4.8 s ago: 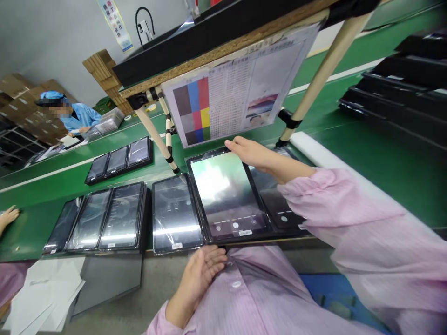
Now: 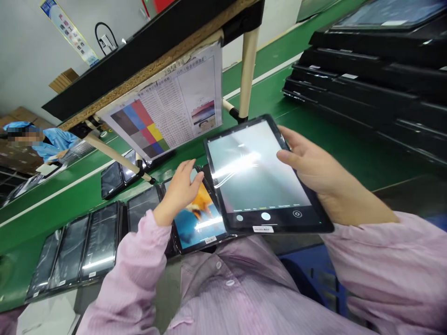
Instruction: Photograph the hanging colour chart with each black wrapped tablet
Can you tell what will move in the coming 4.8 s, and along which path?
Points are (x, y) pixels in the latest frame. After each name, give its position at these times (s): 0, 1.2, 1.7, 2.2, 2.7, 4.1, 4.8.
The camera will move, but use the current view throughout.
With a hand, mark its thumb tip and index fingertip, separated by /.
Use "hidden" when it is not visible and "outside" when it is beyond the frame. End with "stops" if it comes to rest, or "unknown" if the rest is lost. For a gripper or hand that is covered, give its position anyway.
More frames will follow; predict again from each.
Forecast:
black wrapped tablet: (264, 177) (302, 188) (250, 161) (174, 169) (172, 170) (246, 186) (246, 186)
left hand: (201, 174)/(198, 162) (201, 172)/(206, 171) (195, 202)/(195, 176) (193, 216)/(142, 208) (197, 219)/(142, 213) (217, 215)/(221, 196) (155, 223)/(155, 212)
right hand: (267, 149)/(266, 126) (324, 165)/(312, 147) (283, 156)/(271, 122) (206, 141)/(187, 144) (206, 145)/(185, 150) (263, 150)/(251, 138) (256, 194)/(236, 179)

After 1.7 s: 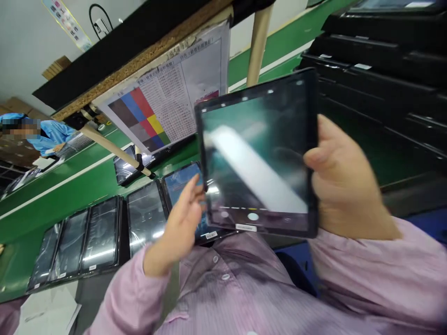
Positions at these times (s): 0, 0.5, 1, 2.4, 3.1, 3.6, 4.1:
black wrapped tablet: (257, 156) (176, 164) (174, 165) (247, 183) stops
left hand: (198, 199)/(198, 172) (195, 213)/(143, 204) (199, 215)/(143, 210) (220, 212)/(224, 193) (156, 219)/(156, 208) (144, 232)/(144, 221) (156, 228)/(158, 217)
right hand: (298, 150)/(282, 114) (211, 135)/(190, 139) (212, 138)/(188, 144) (269, 146)/(255, 133) (261, 191)/(240, 175) (215, 198)/(208, 197) (248, 185)/(242, 183)

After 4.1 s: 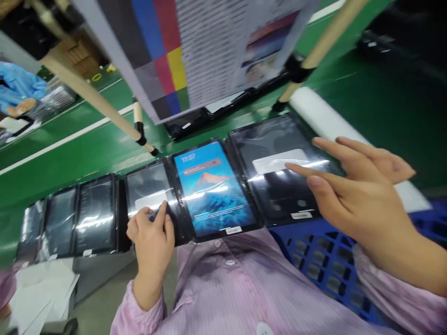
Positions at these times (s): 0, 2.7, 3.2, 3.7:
black wrapped tablet: hidden (200, 160) (181, 163) (158, 166)
long black tray: (220, 112) (235, 145) (232, 141) (229, 137)
left hand: (162, 218)/(164, 205) (205, 138)/(203, 121) unknown
right hand: (309, 178)/(287, 171) (288, 82)/(281, 88) unknown

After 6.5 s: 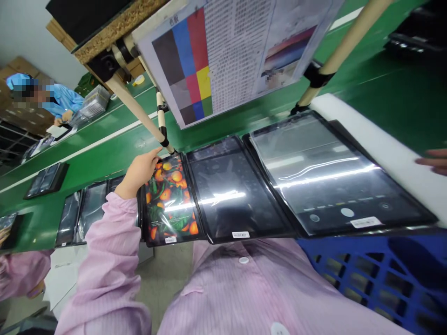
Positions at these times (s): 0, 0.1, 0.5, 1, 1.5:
white foam strip: (388, 154) (388, 154) (388, 154) (388, 154) (405, 149)
left hand: (159, 160)/(163, 149) (161, 161)/(163, 157) (198, 162)/(197, 151) (239, 138)/(231, 145) (243, 137)/(243, 143)

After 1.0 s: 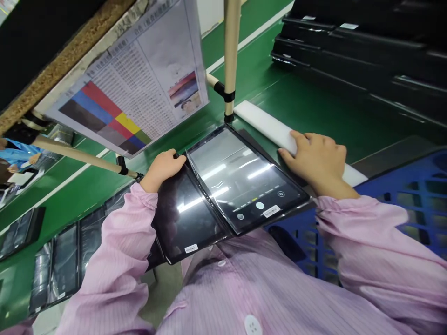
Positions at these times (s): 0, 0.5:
left hand: (181, 157)/(177, 163) (182, 156)/(186, 160)

